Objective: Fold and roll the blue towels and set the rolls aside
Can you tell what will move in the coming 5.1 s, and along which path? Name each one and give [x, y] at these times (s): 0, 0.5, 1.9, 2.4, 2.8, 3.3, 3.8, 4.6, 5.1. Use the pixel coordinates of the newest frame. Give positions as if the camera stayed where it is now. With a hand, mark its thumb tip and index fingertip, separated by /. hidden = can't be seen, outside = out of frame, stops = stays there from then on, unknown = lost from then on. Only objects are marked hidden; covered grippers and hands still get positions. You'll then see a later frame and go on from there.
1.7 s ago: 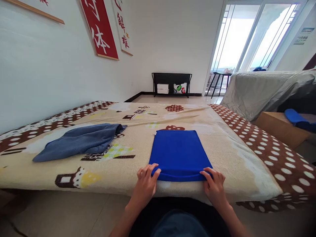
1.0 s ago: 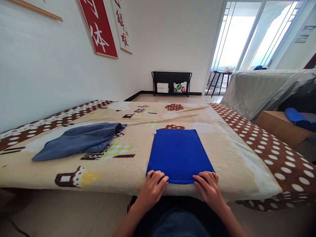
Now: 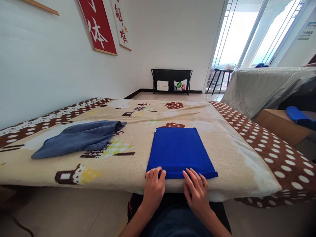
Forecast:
left hand: [161, 176]/[167, 173] [159, 182]/[169, 173] [175, 174]/[182, 168] [170, 176]/[173, 166] [164, 172]/[166, 160] [178, 175]/[182, 163] [158, 166]/[159, 156] [155, 167]/[157, 164] [152, 165]/[154, 166]
right hand: [188, 184]/[183, 173] [196, 182]/[193, 170] [190, 173]/[184, 166] [195, 172]/[189, 163] [197, 169]/[196, 160] [184, 171]/[178, 163] [198, 166]/[199, 157] [204, 170]/[199, 162] [211, 166]/[211, 164]

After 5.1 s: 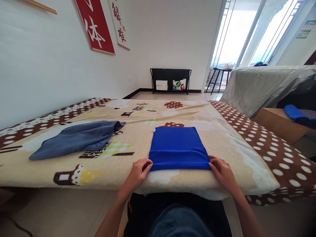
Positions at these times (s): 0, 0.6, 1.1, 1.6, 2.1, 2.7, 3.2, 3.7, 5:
left hand: [152, 165]/[153, 166] [170, 171]/[177, 164] [178, 169]/[181, 160] [156, 164]/[157, 155] [147, 171]/[155, 164] [148, 166]/[152, 162] [146, 171]/[152, 166] [174, 169]/[177, 160] [167, 164]/[169, 155]
right hand: [210, 165]/[210, 163] [192, 172]/[186, 163] [183, 169]/[178, 160] [203, 162]/[202, 153] [212, 171]/[206, 162] [212, 165]/[209, 161] [212, 166]/[210, 165] [188, 167]/[183, 160] [192, 162]/[188, 156]

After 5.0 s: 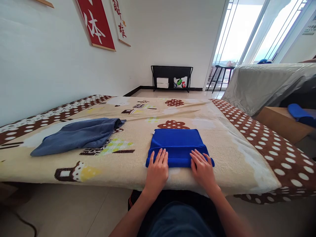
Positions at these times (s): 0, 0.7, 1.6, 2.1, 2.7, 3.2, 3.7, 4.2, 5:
left hand: [167, 162]/[170, 153] [157, 156]/[156, 149] [167, 154]/[163, 148] [166, 152]/[165, 144] [148, 170]/[155, 162] [148, 161]/[151, 157] [146, 163]/[149, 161] [178, 163]/[178, 155] [179, 166]/[181, 158]
right hand: [193, 160]/[188, 155] [202, 156]/[200, 151] [195, 153]/[195, 148] [192, 150]/[189, 144] [209, 169]/[205, 162] [210, 163]/[205, 157] [210, 163]/[206, 160] [184, 162]/[179, 155] [184, 165]/[182, 157]

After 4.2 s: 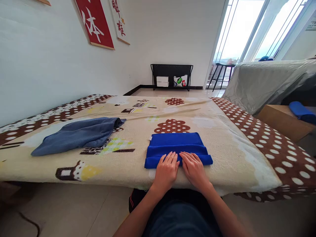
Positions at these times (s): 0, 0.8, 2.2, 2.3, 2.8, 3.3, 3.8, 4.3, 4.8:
left hand: [178, 162]/[178, 154] [179, 165]/[181, 157] [177, 156]/[176, 149] [179, 156]/[180, 149] [173, 154]/[173, 150] [166, 153]/[159, 148] [174, 149]/[174, 146] [154, 136]/[155, 135] [153, 134]/[154, 134]
right hand: [184, 161]/[179, 154] [184, 163]/[181, 156] [185, 153]/[182, 149] [181, 154]/[178, 149] [185, 151]/[183, 147] [190, 147]/[194, 143] [187, 145]/[186, 142] [196, 135]/[196, 132] [197, 132]/[196, 131]

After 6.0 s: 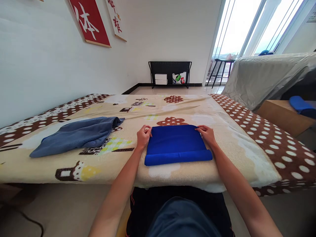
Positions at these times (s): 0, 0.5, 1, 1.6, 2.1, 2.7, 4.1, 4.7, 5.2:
left hand: [152, 128]/[152, 129] [152, 129]/[152, 130] [160, 137]/[163, 131] [154, 141]/[154, 135] [158, 165]/[165, 156] [153, 160]/[158, 160] [164, 158]/[161, 151] [158, 157]/[156, 151] [158, 158]/[156, 151]
right hand: [197, 128]/[197, 127] [197, 129]/[196, 128] [192, 133]/[189, 129] [201, 139]/[201, 134] [202, 159]/[195, 152] [200, 156]/[197, 160] [192, 157]/[192, 149] [194, 157]/[195, 149] [194, 158]/[195, 149]

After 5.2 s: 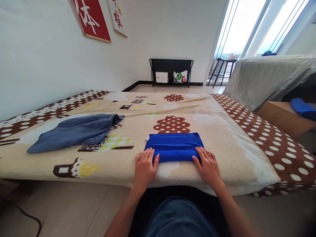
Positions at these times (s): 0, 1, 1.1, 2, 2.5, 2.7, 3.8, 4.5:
left hand: [158, 156]/[156, 150] [158, 149]/[157, 144] [158, 149]/[159, 145] [154, 164]/[161, 155] [153, 156]/[159, 149] [150, 158]/[155, 157] [149, 156]/[153, 149] [148, 151]/[153, 145]
right hand: [194, 158]/[195, 148] [194, 148]/[195, 144] [192, 149]/[191, 145] [206, 163]/[199, 155] [202, 154]/[197, 151] [202, 155]/[197, 156] [201, 155]/[197, 147] [201, 150]/[197, 144]

